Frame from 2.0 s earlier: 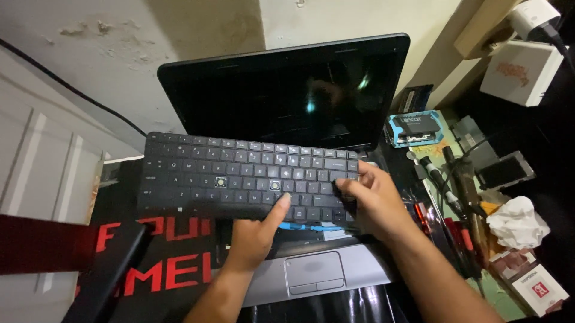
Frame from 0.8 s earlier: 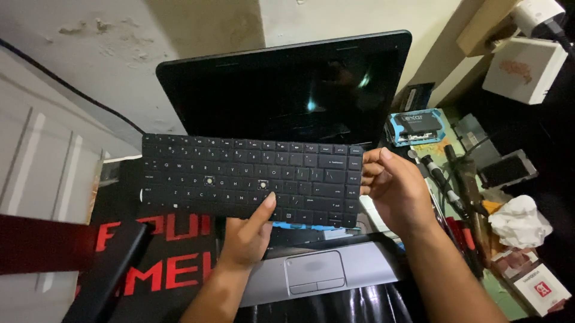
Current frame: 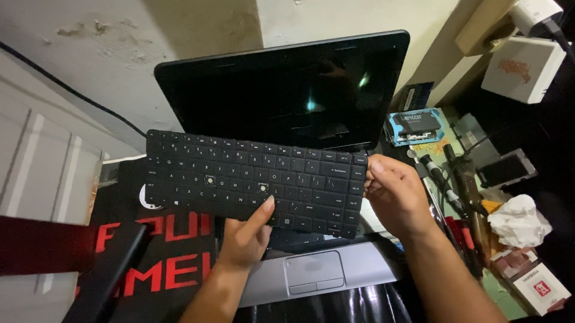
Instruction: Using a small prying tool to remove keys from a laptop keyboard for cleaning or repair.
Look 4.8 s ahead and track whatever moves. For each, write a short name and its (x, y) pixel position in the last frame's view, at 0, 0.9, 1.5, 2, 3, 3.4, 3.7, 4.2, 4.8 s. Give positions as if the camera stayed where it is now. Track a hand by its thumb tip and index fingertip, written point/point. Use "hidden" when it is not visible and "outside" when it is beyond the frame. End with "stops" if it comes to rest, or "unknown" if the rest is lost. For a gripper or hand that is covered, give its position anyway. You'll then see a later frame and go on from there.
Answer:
black detached laptop keyboard: (255, 183) (257, 185) (258, 185) (253, 182) (226, 181) (221, 183) (241, 185) (305, 155) (286, 159)
left hand: (272, 204)/(266, 174) (271, 211)/(267, 190) (270, 205)/(261, 175) (271, 204)/(270, 183) (282, 204)/(284, 189) (288, 206)/(291, 194) (285, 213)/(289, 211) (203, 201)/(284, 208) (188, 187)/(216, 160)
right hand: (371, 166)/(368, 189) (369, 172)/(362, 189) (371, 172)/(358, 187) (364, 165)/(361, 191) (331, 181)/(323, 198) (329, 180)/(326, 196) (346, 173)/(332, 179) (412, 143)/(402, 149) (368, 171)/(368, 175)

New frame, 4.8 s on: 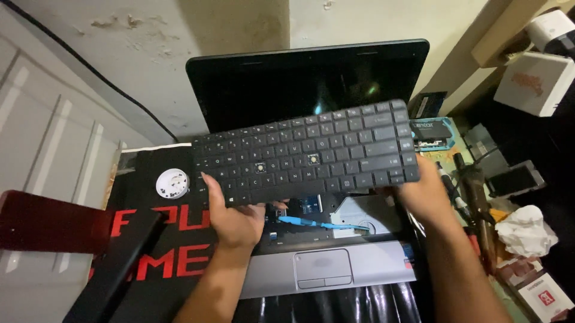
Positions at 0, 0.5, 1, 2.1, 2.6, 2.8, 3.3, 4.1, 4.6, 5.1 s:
black detached laptop keyboard: (304, 156) (306, 156) (314, 163) (322, 171) (325, 173) (325, 175) (324, 175) (319, 176) (323, 178) (324, 177)
blue toothbrush: (322, 224) (319, 228) (376, 222) (363, 191) (358, 187) (365, 191) (360, 185) (351, 189) (363, 190) (358, 188)
left hand: (210, 177)/(238, 153) (218, 176)/(274, 162) (234, 176)/(275, 160) (255, 181)/(302, 214) (257, 181)/(304, 209) (256, 183)/(304, 211) stops
right hand: (381, 173)/(382, 177) (320, 232)/(315, 228) (373, 230)/(375, 225) (361, 192)/(360, 193) (356, 192)/(353, 189) (362, 191)/(362, 192) (358, 191)/(356, 186) (351, 192)/(347, 189) (362, 189)/(365, 193) (355, 190)/(353, 191)

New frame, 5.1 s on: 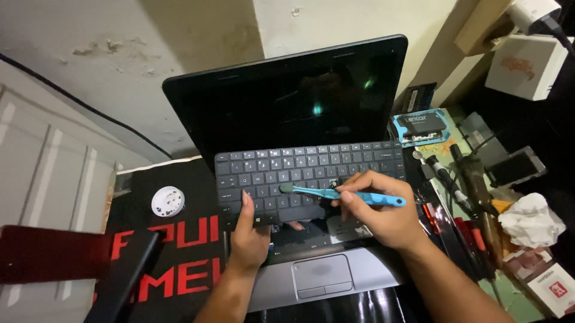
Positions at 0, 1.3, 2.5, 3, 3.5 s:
left hand: (246, 194)/(297, 223) (248, 198)/(256, 181) (268, 219)/(248, 195) (246, 193)/(296, 217) (248, 192)/(299, 215)

